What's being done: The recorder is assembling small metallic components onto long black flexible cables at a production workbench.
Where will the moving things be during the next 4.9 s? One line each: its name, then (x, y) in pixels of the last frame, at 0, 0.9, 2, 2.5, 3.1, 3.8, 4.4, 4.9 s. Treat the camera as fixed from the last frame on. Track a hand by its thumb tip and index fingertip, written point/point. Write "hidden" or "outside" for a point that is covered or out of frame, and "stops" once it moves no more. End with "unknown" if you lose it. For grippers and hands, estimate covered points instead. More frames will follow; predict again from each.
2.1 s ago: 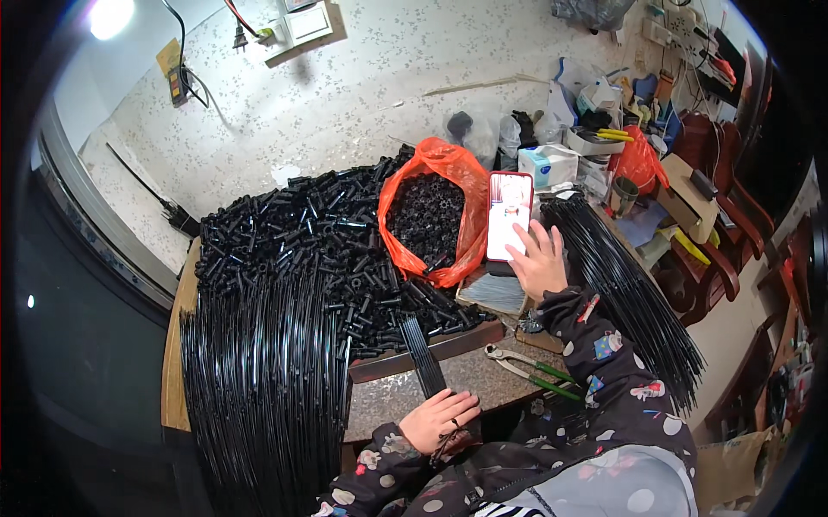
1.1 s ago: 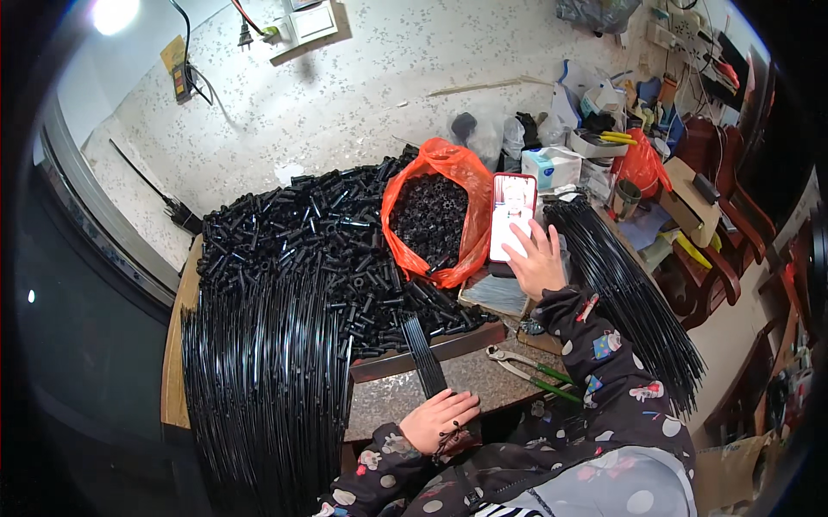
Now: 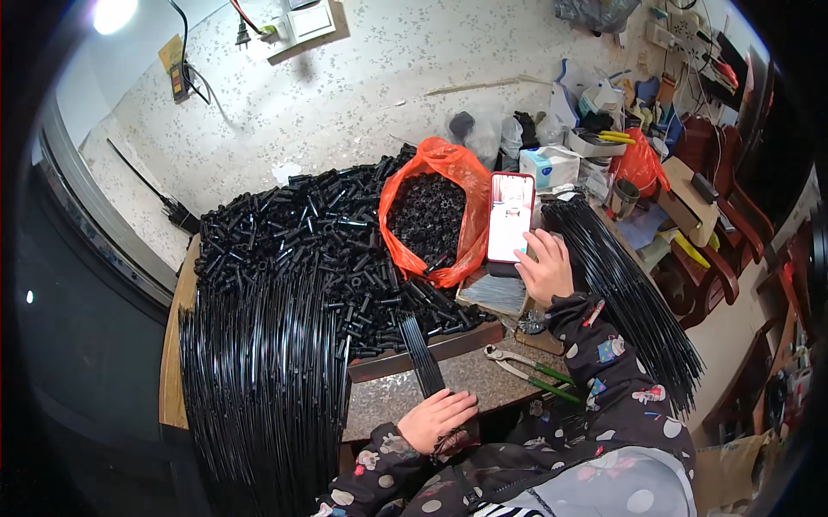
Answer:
right hand: (530, 280)/(530, 266) (520, 276)/(515, 257) (522, 277)/(520, 262) (513, 273)/(507, 255) (531, 268)/(532, 256) (525, 276)/(524, 264) (527, 275)/(526, 262) unknown

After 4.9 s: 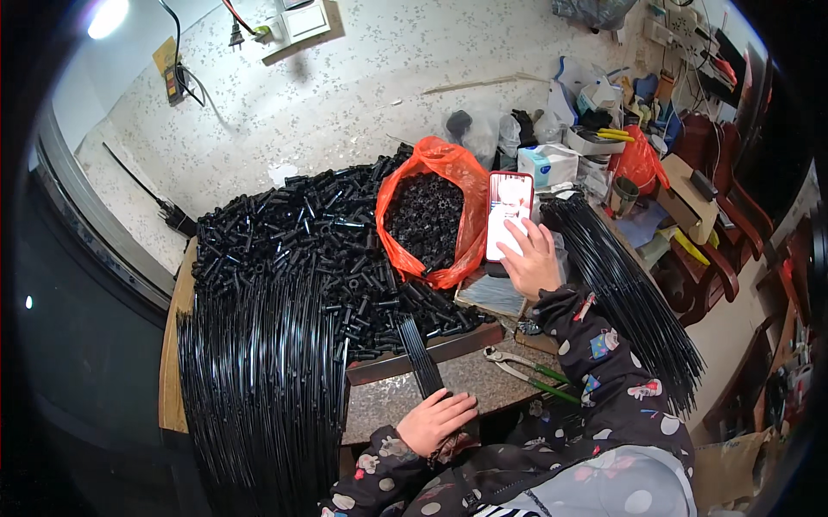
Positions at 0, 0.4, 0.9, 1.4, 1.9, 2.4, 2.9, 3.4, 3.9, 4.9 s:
left hand: (467, 444)/(482, 421) (464, 441)/(484, 421) (467, 444)/(481, 420) (467, 448)/(488, 424) (483, 426)/(494, 402) (498, 439)/(510, 419) (479, 403)/(489, 382) (477, 406)/(483, 391) (484, 407)/(490, 391) (503, 428)/(507, 397)

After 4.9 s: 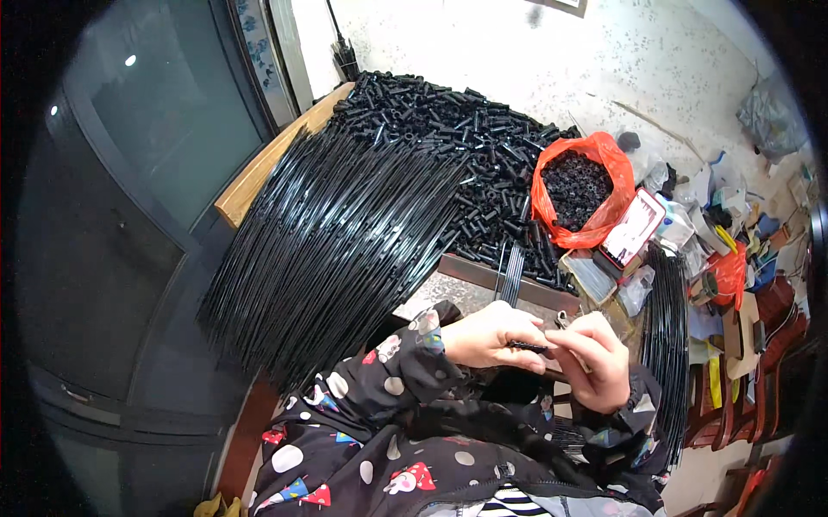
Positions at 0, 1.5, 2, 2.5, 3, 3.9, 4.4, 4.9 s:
bundle of black umbrella ribs: (505, 317) (477, 371) (467, 386) (471, 381) (469, 378) (469, 385) stops
thin metal wire: (546, 345) hidden (433, 487) (431, 476) (432, 469) (439, 482) (442, 490) (452, 487)
left hand: (544, 384)/(562, 361) (475, 414)/(498, 361) (473, 414)/(496, 367) stops
right hand: (568, 371)/(562, 350) (596, 267)/(601, 256) (523, 332)/(516, 312) (553, 308)/(547, 296) (587, 303)/(591, 303) (541, 323)/(537, 315) (529, 316)/(526, 309) (550, 317)/(550, 307)

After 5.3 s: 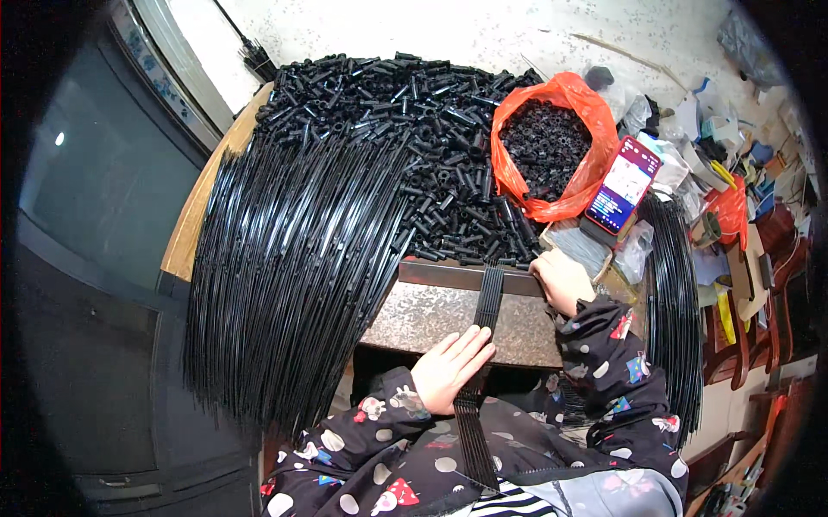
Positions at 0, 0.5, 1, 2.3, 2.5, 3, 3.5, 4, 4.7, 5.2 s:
bundle of black umbrella ribs: (471, 385) (473, 379) hidden (469, 386) (471, 390) (476, 386) (476, 375) (486, 339) (577, 424) (456, 304)
thin metal wire: (477, 482) (477, 476) hidden (481, 482) (479, 496) (488, 478) (494, 455) (520, 360) hidden hidden
thin metal wire: (511, 268) (487, 264) hidden (474, 271) (482, 274) (484, 269) (487, 264) (490, 258) hidden hidden
right hand: (548, 291)/(541, 281) (521, 286)/(520, 281) (580, 266)/(585, 264) (516, 288)/(514, 283) (546, 284)/(543, 273) (550, 290)/(541, 282) (535, 279)/(529, 276) (517, 290)/(512, 255) outside/(702, 516) (581, 286)/(554, 279)

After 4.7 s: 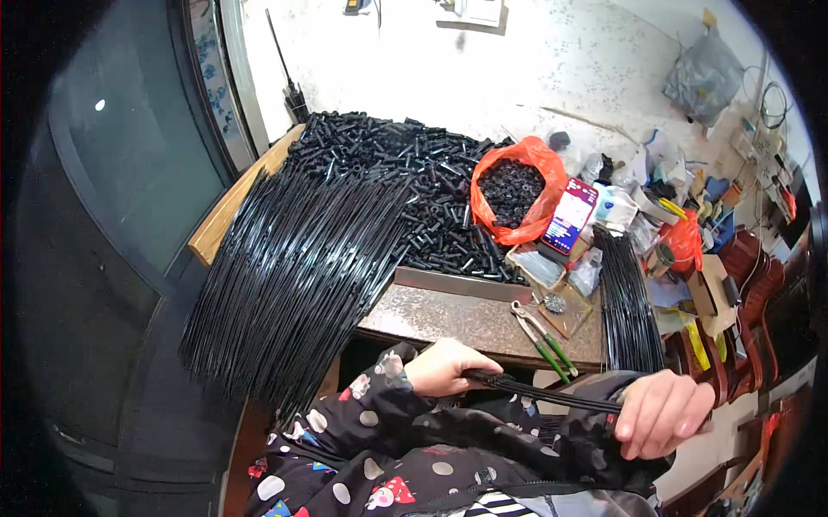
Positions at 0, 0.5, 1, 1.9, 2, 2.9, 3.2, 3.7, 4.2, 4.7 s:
bundle of black umbrella ribs: (543, 394) (443, 314) (477, 345) (461, 399) (461, 402) (453, 423) (454, 418) (450, 434) stops
black plastic umbrella runner: hidden hidden hidden hidden hidden hidden (427, 270) (451, 338) (455, 356) (457, 362)
black plastic umbrella runner: hidden hidden hidden hidden hidden hidden hidden (441, 336) (414, 346) (418, 346)
left hand: (488, 397)/(498, 380) (422, 306)/(447, 313) (490, 327)/(478, 286) (453, 228)/(453, 221) (450, 228)/(450, 218) (421, 258)/(417, 260) (448, 289)/(438, 282) (472, 357)/(469, 354) (450, 366)/(459, 356) (453, 376)/(459, 366)
right hand: (695, 446)/(685, 441) (546, 307)/(524, 301) (484, 338)/(470, 338) (478, 370)/(465, 369) (478, 370)/(465, 369) (487, 364)/(481, 364) (491, 361)/(486, 359) (483, 364)/(480, 361) (477, 368)/(475, 363) (473, 373)/(481, 364)

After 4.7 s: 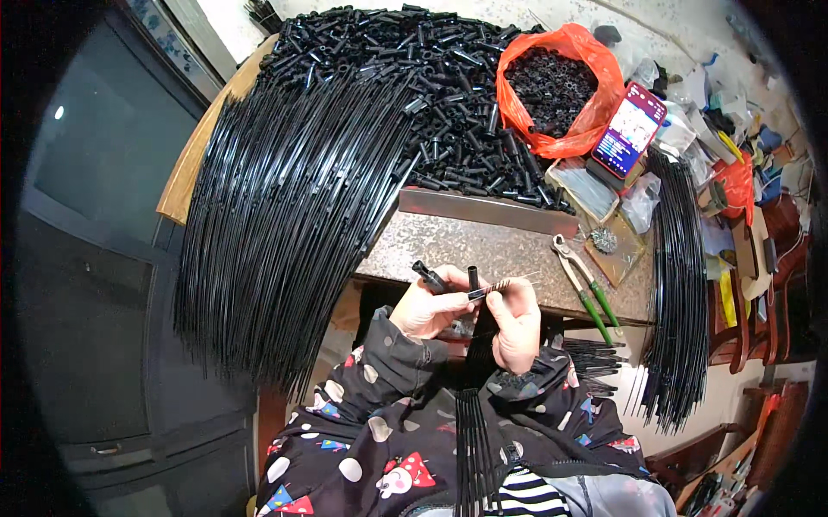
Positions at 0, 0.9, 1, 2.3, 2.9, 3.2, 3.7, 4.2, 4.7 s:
black plastic umbrella runner: (477, 295) (473, 295) (471, 295) (458, 323) (470, 252) (469, 254) (472, 262) (464, 262) (491, 280)
black plastic umbrella runner: (430, 277) (422, 279) (418, 281) (422, 295) hidden hidden hidden hidden hidden
black plastic umbrella runner: (474, 278) (470, 278) (468, 278) (456, 301) hidden hidden hidden hidden hidden
thin metal wire: (507, 284) (499, 285) (498, 286) hidden (493, 282) (492, 280) (490, 283) hidden hidden
left hand: (473, 313)/(480, 299) (471, 313)/(477, 292) (470, 312)/(475, 292) (457, 329)/(456, 315) (498, 267)/(511, 259) (485, 280)/(491, 262) (481, 289)/(495, 267) (469, 285)/(474, 272) (491, 339)/(495, 298)
right hand: (497, 310)/(507, 298) (490, 311)/(500, 300) (491, 311)/(499, 299) (480, 329)/(457, 321) (484, 312)/(478, 314) (486, 312)/(483, 316) (485, 315)/(478, 315) (479, 314)/(472, 311) (506, 324)/(492, 314)

